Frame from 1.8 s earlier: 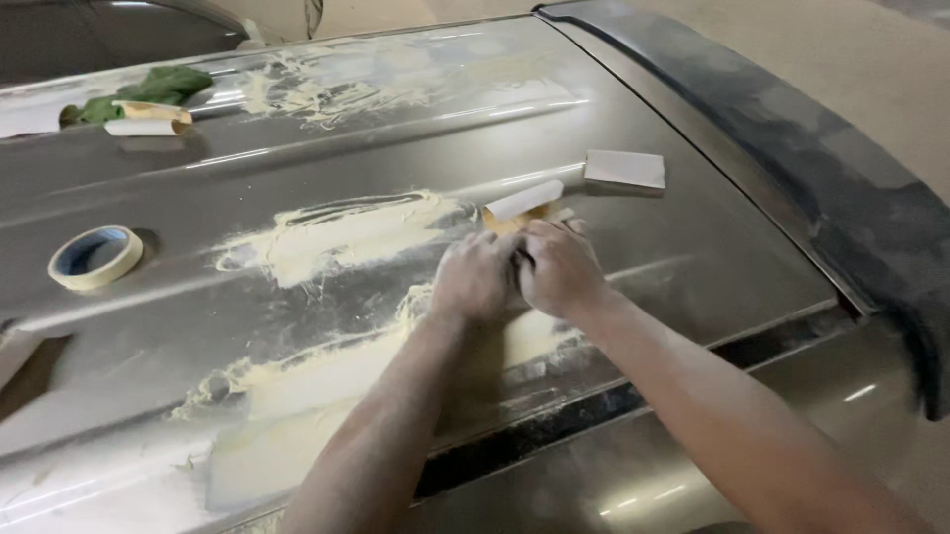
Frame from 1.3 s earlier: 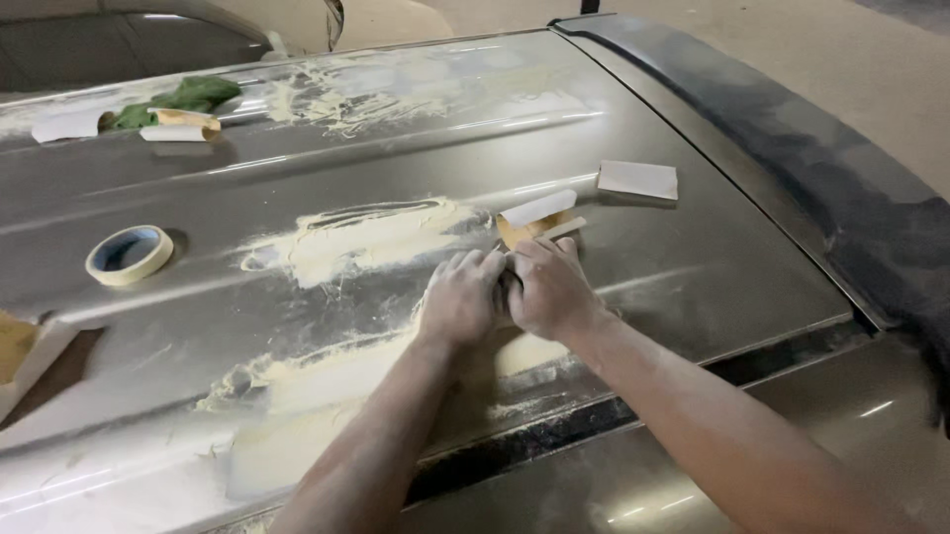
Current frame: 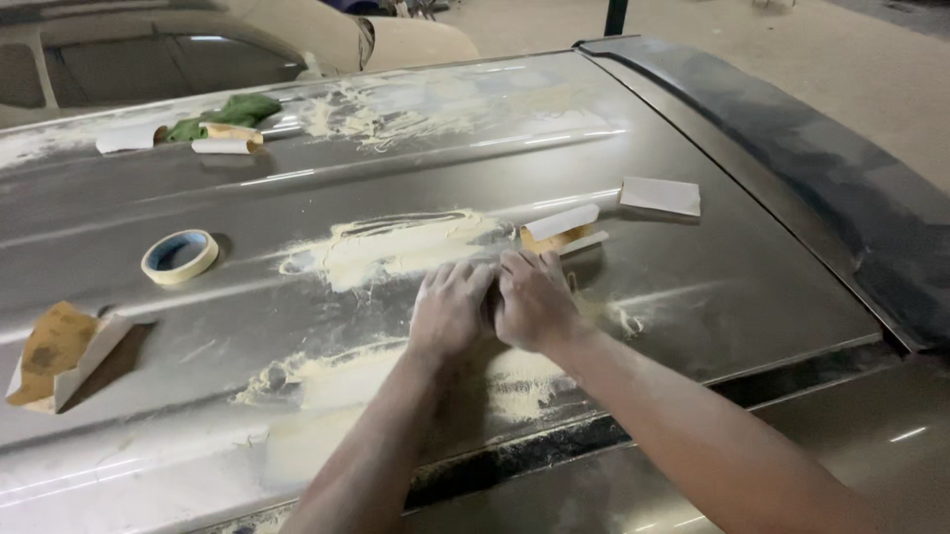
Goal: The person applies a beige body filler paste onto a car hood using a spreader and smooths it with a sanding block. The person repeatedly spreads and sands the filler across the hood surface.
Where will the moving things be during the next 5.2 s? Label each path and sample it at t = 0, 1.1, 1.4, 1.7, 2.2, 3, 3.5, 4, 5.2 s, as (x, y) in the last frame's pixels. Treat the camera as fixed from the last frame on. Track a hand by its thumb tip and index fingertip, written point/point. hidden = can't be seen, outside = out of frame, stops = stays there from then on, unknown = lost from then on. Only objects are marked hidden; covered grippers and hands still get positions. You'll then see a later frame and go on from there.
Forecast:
sanding block wrapped in white sandpaper: (494, 294) (497, 320) (509, 333) (509, 289) (545, 300) (578, 338) (651, 288) (589, 300) (564, 318)
left hand: (518, 321)/(497, 274) (511, 345)/(496, 298) (520, 353)/(499, 323) (519, 295)/(511, 272) (546, 318)/(541, 291) (519, 346)/(509, 320) (656, 395)/(604, 317) (565, 381)/(519, 323) (409, 308)/(384, 288)
right hand: (507, 306)/(497, 283) (504, 311)/(509, 311) (513, 319)/(510, 308) (520, 296)/(519, 290) (554, 301)/(550, 299) (605, 305)/(600, 316) (676, 258)/(659, 257) (611, 270)/(604, 272) (559, 344)/(549, 277)

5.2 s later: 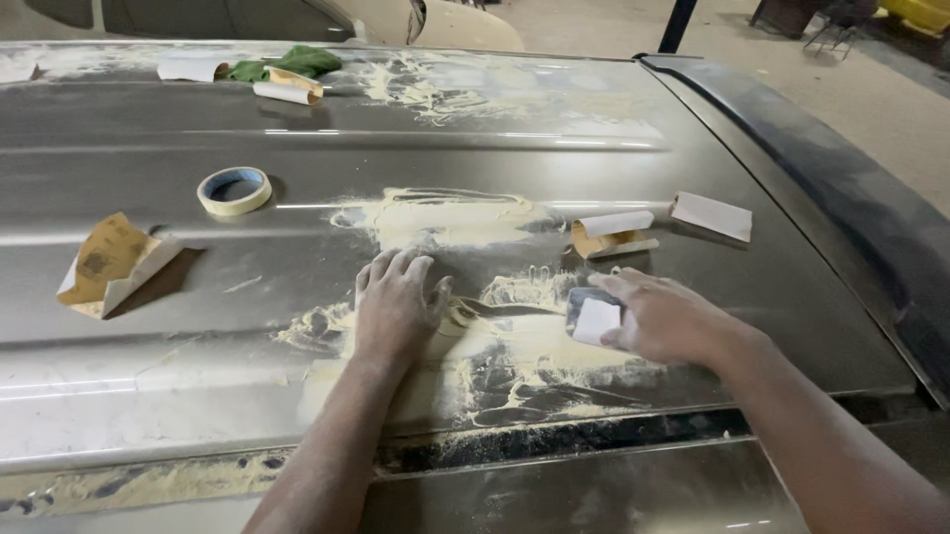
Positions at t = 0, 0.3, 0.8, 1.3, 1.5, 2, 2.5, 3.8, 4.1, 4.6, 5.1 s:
sanding block wrapped in white sandpaper: (601, 319) (599, 315) (587, 309) (564, 337) (551, 324) (538, 339) (547, 317) (598, 341) (589, 336) (593, 334) (591, 295)
left hand: (449, 283)/(426, 259) (450, 284)/(429, 257) (467, 288)/(447, 248) (506, 298)/(490, 248) (511, 295)/(495, 243) (502, 293)/(491, 249) (502, 286)/(489, 246) stops
right hand: (594, 343)/(591, 276) (599, 337)/(595, 288) (571, 307)/(591, 266) (541, 334)/(548, 306) (536, 328)/(547, 299) (512, 328)/(523, 304) (541, 315)/(542, 295) (586, 330)/(585, 307) (580, 325)/(580, 293) (581, 328)/(581, 298) (573, 288)/(580, 275)

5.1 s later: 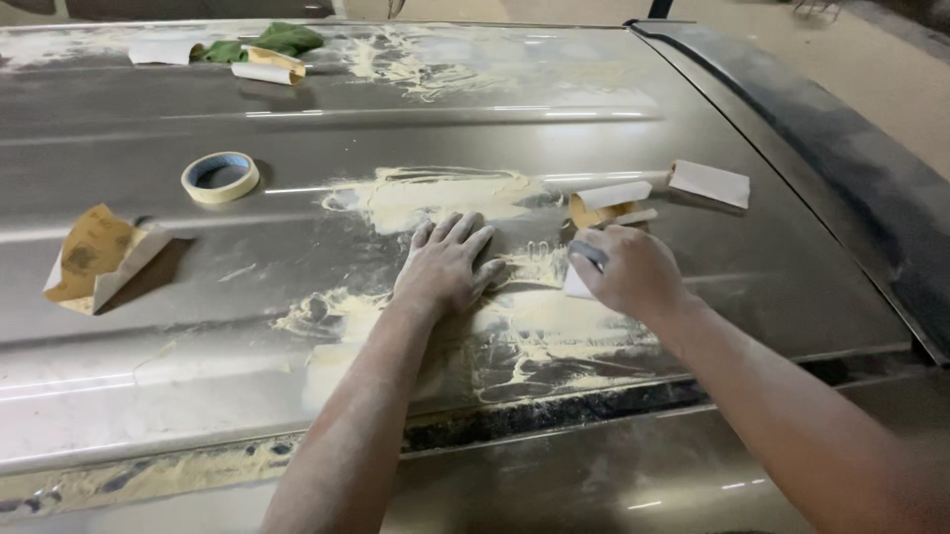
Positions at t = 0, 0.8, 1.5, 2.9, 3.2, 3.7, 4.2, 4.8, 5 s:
sanding block wrapped in white sandpaper: (588, 268) (553, 266) (519, 263) (595, 298) (566, 300) (595, 298) (596, 300) (688, 297) (734, 272)
left hand: (501, 261)/(487, 227) (502, 264)/(490, 227) (481, 260)/(484, 225) (491, 253)/(488, 228) (493, 254)/(492, 225) (496, 258)/(492, 223) (498, 258)/(493, 222) (526, 276)/(510, 232) (629, 349)/(596, 275)
right hand: (570, 262)/(577, 248) (537, 252)/(535, 235) (507, 256)/(509, 242) (580, 341)/(564, 284) (551, 342)/(545, 298) (577, 338)/(575, 296) (579, 344)/(569, 288) (660, 316)/(663, 269) (692, 260)/(714, 228)

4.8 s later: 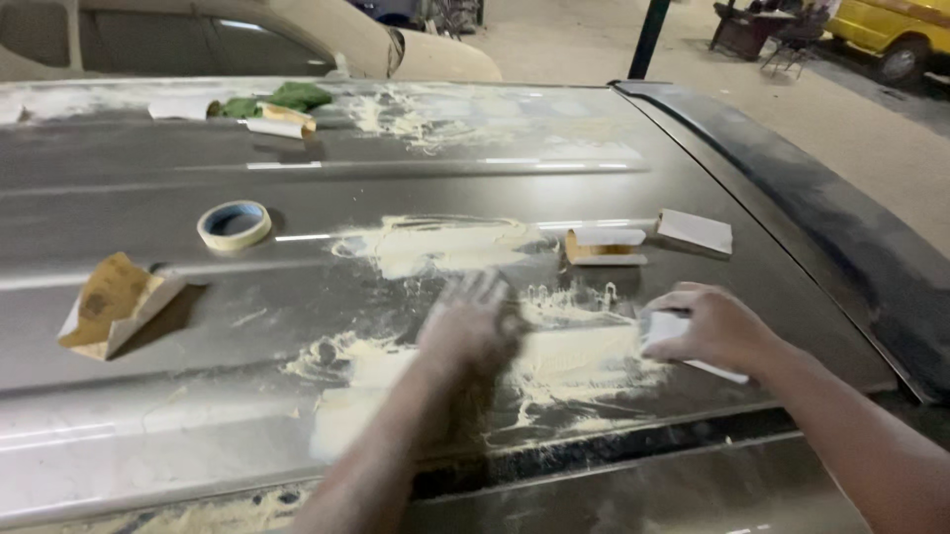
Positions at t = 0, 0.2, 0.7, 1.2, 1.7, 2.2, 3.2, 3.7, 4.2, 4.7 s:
sanding block wrapped in white sandpaper: (680, 340) (721, 316) (702, 317) (589, 341) (531, 332) (527, 328) (530, 344) (528, 315) (537, 328) (563, 355)
left hand: (525, 320)/(508, 277) (626, 391)/(592, 318) (630, 423)/(587, 342) (529, 396)/(492, 338) (437, 322)/(404, 284) stops
right hand: (654, 358)/(655, 313) (681, 305)/(700, 274) (659, 320)/(682, 272) (566, 377)/(563, 319) (525, 318)/(529, 317) (521, 311)/(528, 314) (524, 324)/(537, 327) (531, 307)/(536, 312) (536, 317)/(549, 326) (551, 329)/(558, 322)

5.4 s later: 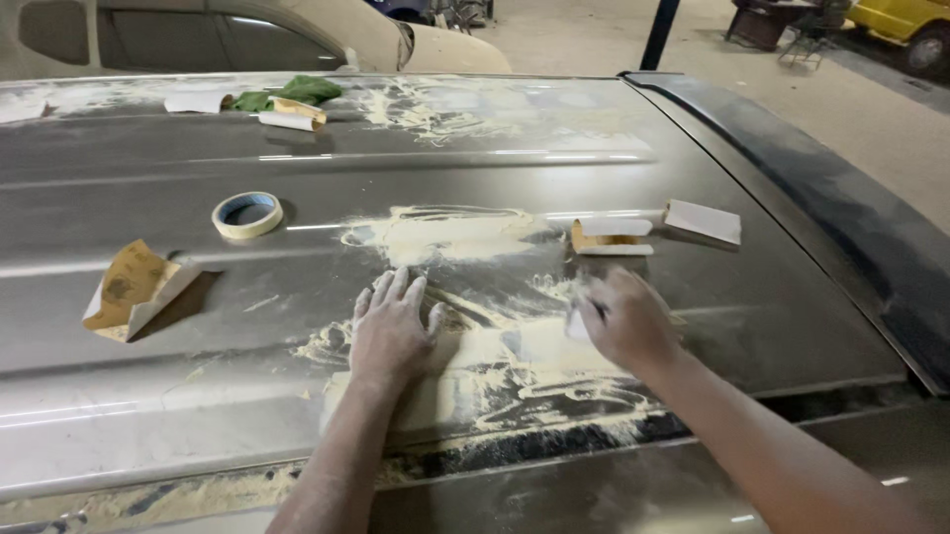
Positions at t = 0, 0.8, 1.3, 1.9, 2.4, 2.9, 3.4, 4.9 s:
sanding block wrapped in white sandpaper: (585, 316) (606, 314) (557, 346) (531, 309) (663, 367) (672, 350) (420, 336) (445, 341)
left hand: (439, 307)/(419, 274) (444, 305)/(420, 273) (443, 307)/(419, 273) (442, 303)/(421, 274) (568, 377)/(536, 316) (601, 388)/(556, 320) (385, 337)/(362, 312) (441, 334)/(432, 334)
right hand: (583, 300)/(590, 300) (604, 304)/(613, 306) (551, 315)/(554, 303) (533, 300)/(541, 294) (647, 330)/(636, 315) (656, 296)/(646, 310) (421, 310)/(424, 308) (440, 338)/(445, 327)

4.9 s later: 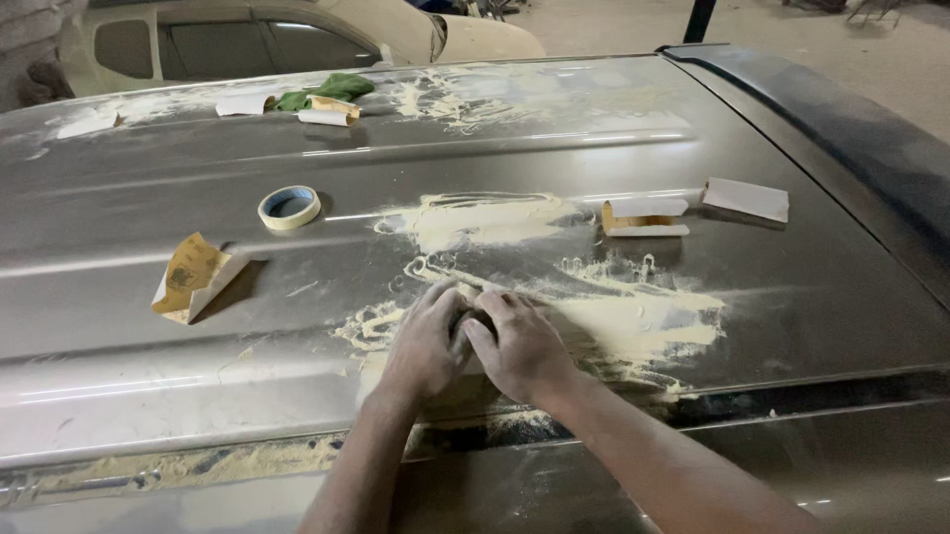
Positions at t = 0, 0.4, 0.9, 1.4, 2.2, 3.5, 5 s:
sanding block wrapped in white sandpaper: (477, 325) (468, 322) (472, 329) (471, 333) (471, 335) (440, 316) (496, 335)
left hand: (473, 318)/(464, 319) (467, 321)/(469, 307) (466, 334)/(471, 309) (478, 322)/(470, 307) (474, 329)/(465, 307) (450, 323)/(440, 292) (507, 340)/(484, 312)
right hand: (472, 322)/(476, 312) (472, 318)/(483, 309) (480, 324)/(484, 317) (464, 305)/(471, 310) (467, 310)/(465, 303) (445, 307)/(453, 307) (491, 303)/(493, 310)

